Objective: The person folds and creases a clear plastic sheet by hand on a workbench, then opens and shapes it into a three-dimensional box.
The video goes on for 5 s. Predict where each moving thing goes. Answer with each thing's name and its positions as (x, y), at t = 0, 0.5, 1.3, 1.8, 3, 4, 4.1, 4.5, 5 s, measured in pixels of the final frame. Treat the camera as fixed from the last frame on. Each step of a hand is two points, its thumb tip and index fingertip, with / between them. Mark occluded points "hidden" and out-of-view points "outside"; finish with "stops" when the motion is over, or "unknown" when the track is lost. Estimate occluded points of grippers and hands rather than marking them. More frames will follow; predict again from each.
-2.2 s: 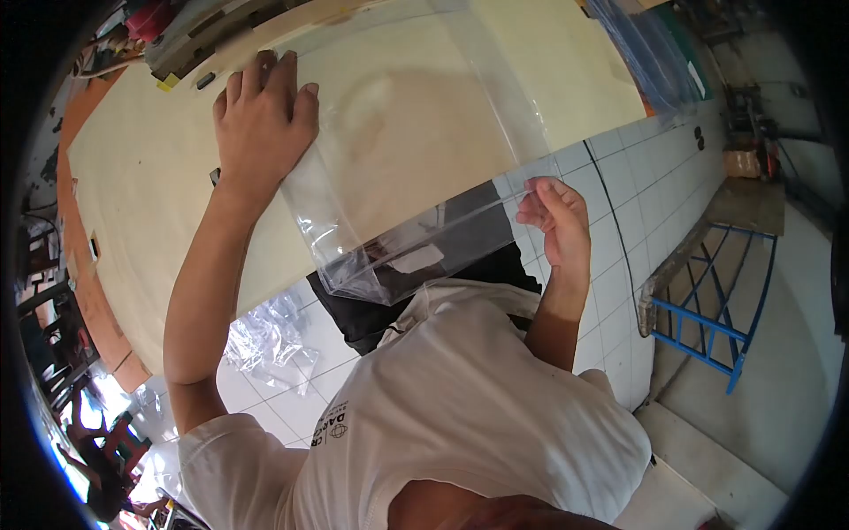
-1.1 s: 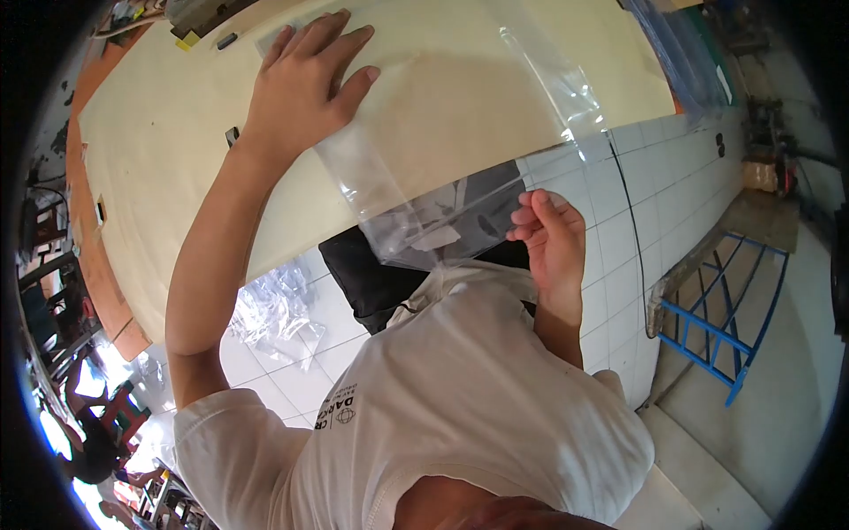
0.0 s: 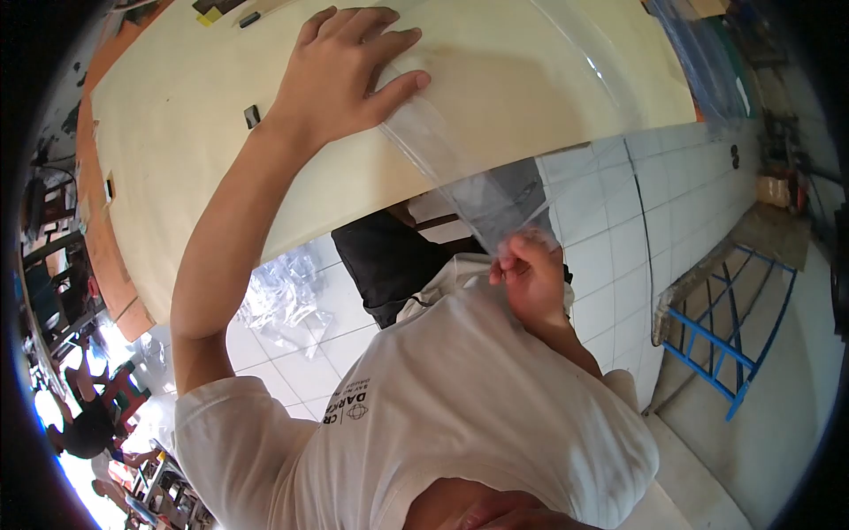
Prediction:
clear plastic box sheet: (511, 103) (536, 105) (540, 124) (532, 90) (508, 74) (444, 28) (436, 28) (435, 34) (450, 20)
left hand: (414, 71)/(416, 28) (425, 89)/(408, 59) (410, 76)/(426, 66) (392, 76)/(409, 70) (418, 161)/(437, 146) (418, 93)/(430, 66) (415, 87)/(420, 60) (427, 92)/(429, 45) (435, 86)/(440, 33)
right hand: (507, 239)/(502, 247) (562, 231)/(547, 228) (647, 187)/(638, 187) (647, 93)/(644, 99) (609, 25)/(605, 27) (520, 76)/(537, 29) (509, 68)/(524, 20) (508, 68)/(520, 20) (506, 62)/(521, 13)

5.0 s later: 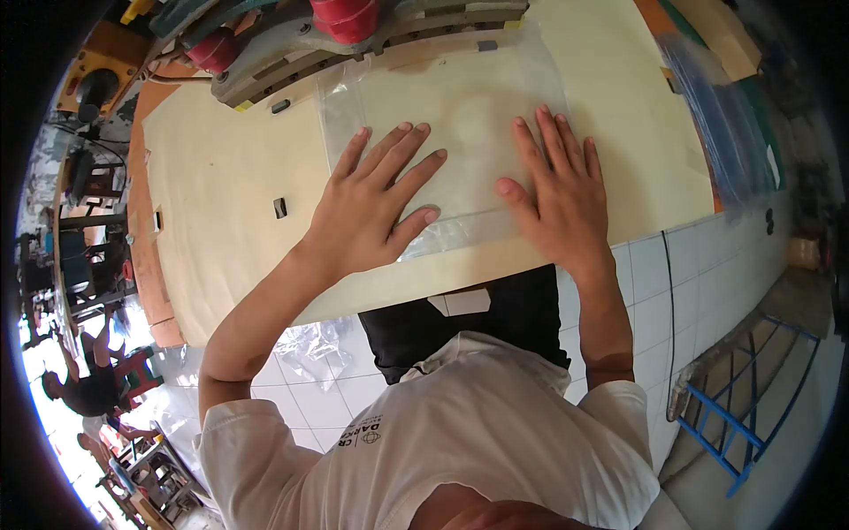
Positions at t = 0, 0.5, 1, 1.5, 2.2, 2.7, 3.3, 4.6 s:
clear plastic box sheet: (448, 135) (456, 146) (448, 189) (442, 185) (442, 178) (469, 195) (485, 259) (491, 245)
left hand: (429, 207)/(438, 151) (409, 223)/(411, 187) (401, 311)/(410, 273) (415, 305)/(408, 265) (421, 302)/(410, 260) (409, 312)/(409, 278) (408, 375)/(411, 373) (342, 237)/(297, 172)
right hand: (502, 177)/(522, 120) (513, 194)/(539, 138) (546, 280)/(534, 253) (584, 267)/(575, 246) (590, 220)/(587, 199) (595, 264)/(591, 257) (650, 331)/(649, 268) (609, 149)/(596, 150)

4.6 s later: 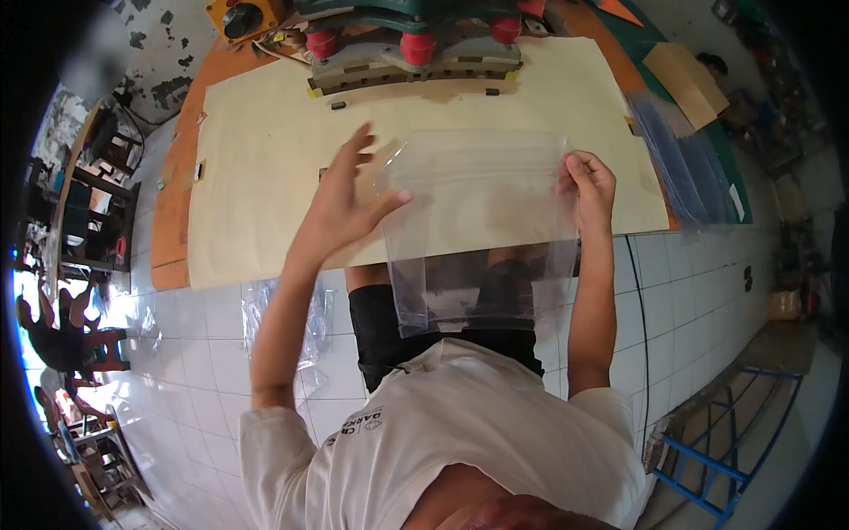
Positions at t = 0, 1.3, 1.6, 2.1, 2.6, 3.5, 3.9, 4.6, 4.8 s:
clear plastic box sheet: (480, 228) (467, 218) (466, 219) (463, 210) (469, 208) (463, 202) stops
left hand: (385, 177)/(366, 131) (420, 138)/(425, 146) (415, 136)/(422, 141) (407, 123)/(415, 129) (409, 130)/(413, 135) (400, 114)/(404, 121) stops
right hand: (568, 158)/(560, 161) (565, 159)/(558, 171) (561, 162)/(556, 170) (561, 160)/(557, 160) (574, 153)/(569, 153) (576, 153)/(567, 144) unknown

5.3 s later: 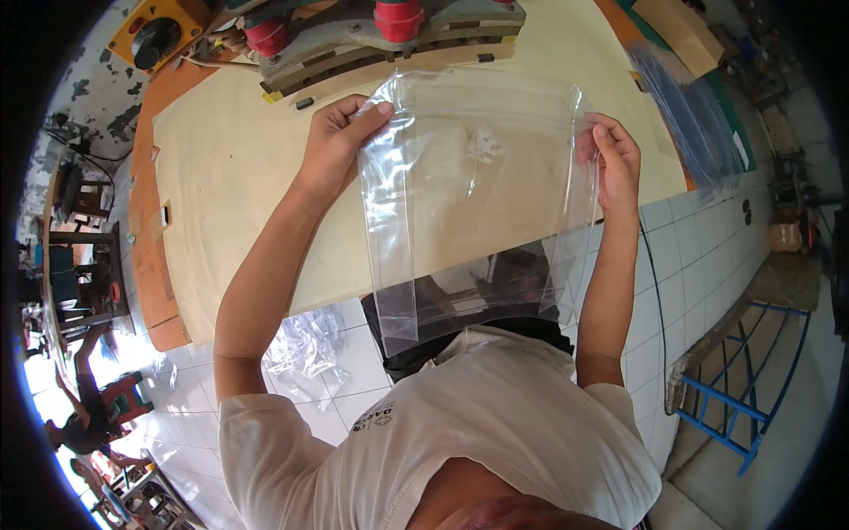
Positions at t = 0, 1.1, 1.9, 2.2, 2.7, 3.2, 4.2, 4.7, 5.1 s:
clear plastic box sheet: (478, 201) (477, 202) (475, 209) (475, 208) (476, 208) (476, 208) (495, 198) stops
left hand: (386, 106)/(391, 115) (386, 105)/(390, 115) (389, 107)/(391, 116) (389, 107)/(391, 117) (389, 107)/(391, 117) (387, 108)/(391, 117) (368, 107)/(385, 111) (364, 112)/(384, 112) (365, 116)/(384, 112)
right hand: (596, 126)/(583, 117) (602, 126)/(585, 117) (606, 152)/(585, 116) (608, 153)/(586, 115) (609, 147)/(587, 115) (609, 151)/(587, 116) (606, 133)/(600, 102) stops

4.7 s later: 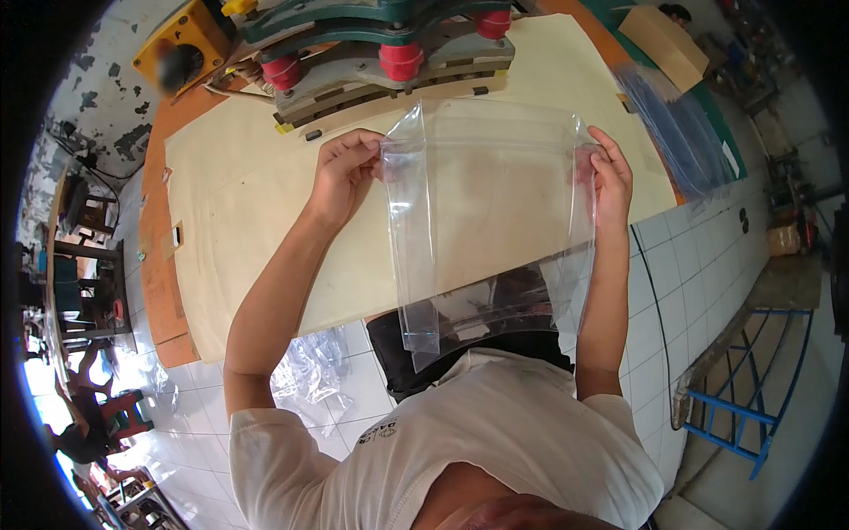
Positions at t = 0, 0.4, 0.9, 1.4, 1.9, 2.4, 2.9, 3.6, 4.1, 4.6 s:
left hand: (370, 145)/(388, 145) (371, 149)/(389, 145) (370, 148)/(385, 150) (371, 141)/(385, 149) (369, 143)/(387, 149) (370, 144)/(388, 140) (366, 159)/(393, 137) (372, 160)/(398, 141) (381, 146)/(408, 150) (385, 146)/(400, 159)

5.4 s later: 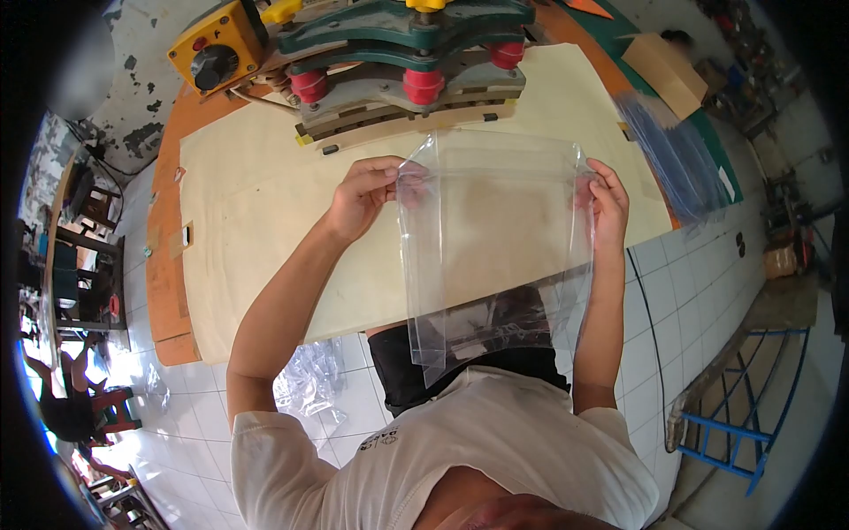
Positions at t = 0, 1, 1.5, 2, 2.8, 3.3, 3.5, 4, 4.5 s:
clear plastic box sheet: (496, 246) (499, 244) (499, 244) (499, 245) (497, 246) (496, 248) (497, 248) (495, 246) (493, 269)
left hand: (390, 171)/(422, 172) (394, 164)/(430, 181) (395, 164)/(429, 181) (398, 165)/(430, 184) (399, 163)/(430, 183) (399, 162)/(428, 183) (399, 161)/(428, 183) (399, 160)/(427, 178) (412, 177)/(428, 168)

